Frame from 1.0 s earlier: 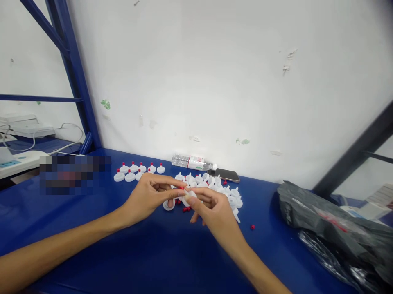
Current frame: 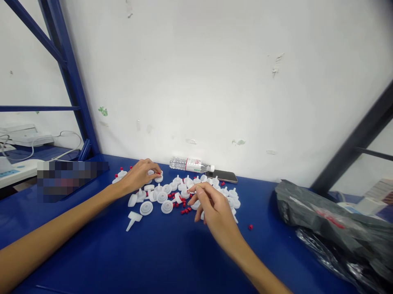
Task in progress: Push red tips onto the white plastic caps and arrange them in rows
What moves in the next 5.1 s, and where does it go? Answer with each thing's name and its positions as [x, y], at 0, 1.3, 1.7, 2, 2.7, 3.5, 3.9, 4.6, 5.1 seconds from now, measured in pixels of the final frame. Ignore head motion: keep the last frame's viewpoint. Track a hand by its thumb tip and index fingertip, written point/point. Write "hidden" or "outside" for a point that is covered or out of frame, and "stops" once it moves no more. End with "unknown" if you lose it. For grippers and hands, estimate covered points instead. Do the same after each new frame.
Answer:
white plastic nozzle cap: [203, 215] [203, 215] [203, 215] [203, 215] [199, 213] [185, 234] [185, 237] [185, 215] [186, 212]
left hand: [165, 174]/[161, 175] [163, 171]/[163, 174] [162, 173]/[161, 176] [161, 173]/[160, 176] [162, 174]/[162, 174] [172, 184]/[174, 185] [183, 216]/[180, 219] [185, 197]/[191, 201] [187, 202]/[191, 205]
right hand: [197, 186]/[188, 193] [199, 191]/[199, 198] [200, 193]/[199, 200] [201, 198]/[199, 197] [196, 202]/[195, 202] [185, 225]/[188, 227] [181, 257]/[183, 231] [184, 222]/[183, 213] [184, 217]/[185, 214]

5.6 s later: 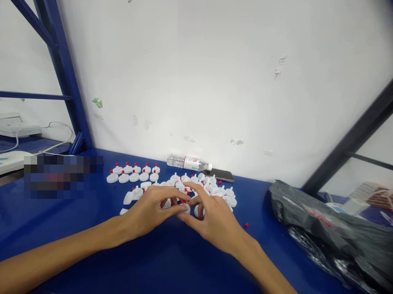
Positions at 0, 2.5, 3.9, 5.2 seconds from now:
white plastic nozzle cap: [184, 209] [108, 187] stops
white plastic nozzle cap: hidden [195, 206] [175, 193] [174, 198]
small red tip: [184, 202] [106, 179] stops
right hand: [181, 216]/[182, 185] [197, 197]/[194, 195] [187, 213]/[185, 214] [189, 219]/[188, 216]

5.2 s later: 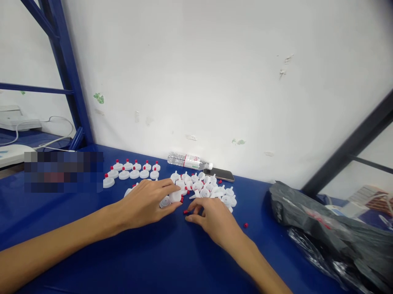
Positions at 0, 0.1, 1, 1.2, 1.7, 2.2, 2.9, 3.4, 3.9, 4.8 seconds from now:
white plastic nozzle cap: [175, 196] [175, 196] [177, 202] [177, 202] [178, 205] [178, 197] [154, 168] [127, 181] [125, 180] [121, 182]
small red tip: [187, 212] [187, 211] [186, 197] [187, 195] [184, 197] [184, 187] [160, 160] [130, 173] [127, 174] [120, 175]
left hand: [179, 201]/[181, 191] [178, 201]/[180, 192] [180, 208]/[184, 199] [181, 208]/[184, 198] [179, 211]/[184, 201] [184, 201]/[189, 179] [160, 169]/[160, 163] [127, 185]/[129, 179] [118, 184]/[128, 178] [167, 209]/[168, 202]
right hand: [189, 216]/[188, 214] [190, 216]/[188, 217] [189, 198]/[186, 200] [189, 196]/[185, 197] [185, 199]/[180, 199] [191, 203]/[181, 185] [199, 194]/[194, 184] [196, 194]/[193, 187] [194, 195]/[191, 190] [185, 211]/[183, 211]

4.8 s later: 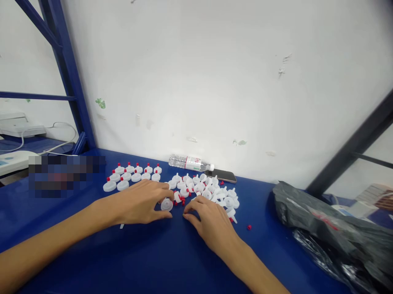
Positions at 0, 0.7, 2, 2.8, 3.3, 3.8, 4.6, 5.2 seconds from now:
white plastic nozzle cap: [166, 205] [171, 217] [186, 214] [142, 175] [134, 180] [135, 181] [132, 184] [131, 186]
small red tip: hidden [183, 202] [190, 198] [147, 168] hidden hidden hidden [132, 180]
left hand: [168, 213]/[169, 205] [165, 217]/[170, 217] [186, 221]/[192, 194] [146, 178]/[149, 170] [129, 184]/[138, 176] [129, 183]/[136, 176] [129, 184]/[135, 179] [129, 185]/[133, 180]
right hand: [187, 214]/[184, 214] [187, 204]/[183, 205] [183, 201]/[185, 200] [198, 187]/[198, 183] [198, 189]/[196, 186] [196, 190]/[195, 188] [194, 192]/[194, 189] [193, 192]/[195, 191]

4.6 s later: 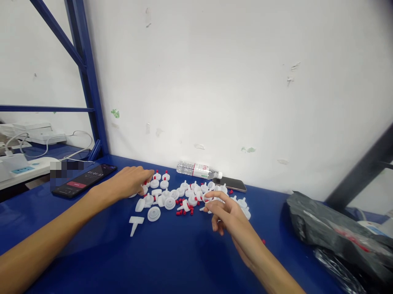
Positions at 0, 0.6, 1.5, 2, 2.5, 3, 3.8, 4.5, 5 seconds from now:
white plastic nozzle cap: hidden hidden hidden hidden [187, 202] [192, 211] [191, 215] [192, 219] [192, 224]
small red tip: hidden hidden hidden hidden hidden hidden hidden [194, 204] [195, 214]
left hand: [140, 190]/[145, 185] [140, 191]/[144, 186] [147, 198]/[149, 203] [157, 194]/[161, 189] [188, 204]/[192, 196] [157, 183]/[156, 188] [141, 195]/[146, 199] [193, 203]/[192, 206] [198, 215]/[198, 217]
right hand: [205, 201]/[204, 198] [204, 201]/[205, 199] [204, 203]/[203, 202] [204, 204]/[203, 205] [187, 219]/[189, 196] [195, 208]/[194, 210] [194, 211]/[193, 214] [189, 218]/[190, 216] [191, 219]/[194, 207]

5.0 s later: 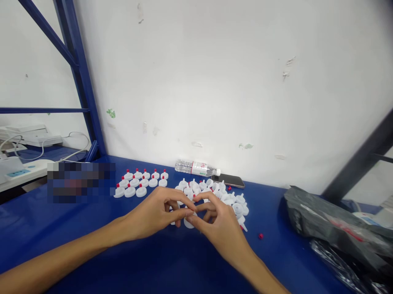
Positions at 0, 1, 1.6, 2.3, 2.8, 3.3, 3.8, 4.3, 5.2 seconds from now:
white plastic nozzle cap: [190, 220] [151, 191] [150, 192] hidden hidden hidden hidden hidden [151, 192]
white plastic nozzle cap: hidden hidden hidden hidden hidden hidden hidden [196, 208] [166, 183]
small red tip: hidden hidden hidden hidden hidden hidden [179, 180] [185, 186] [168, 175]
left hand: [195, 212]/[195, 214] [153, 186]/[151, 189] [149, 186]/[152, 188] [154, 197]/[156, 200] [156, 190]/[157, 193] [168, 189]/[169, 192] [179, 183]/[176, 185] [186, 186]/[185, 186] [170, 177]/[169, 178]
right hand: [188, 217]/[192, 204] [202, 199]/[201, 195] [201, 199]/[199, 201] [202, 201]/[199, 204] [202, 201]/[199, 205] [201, 201]/[198, 205] [194, 203]/[195, 187] [185, 212]/[186, 201] [202, 193]/[201, 184]

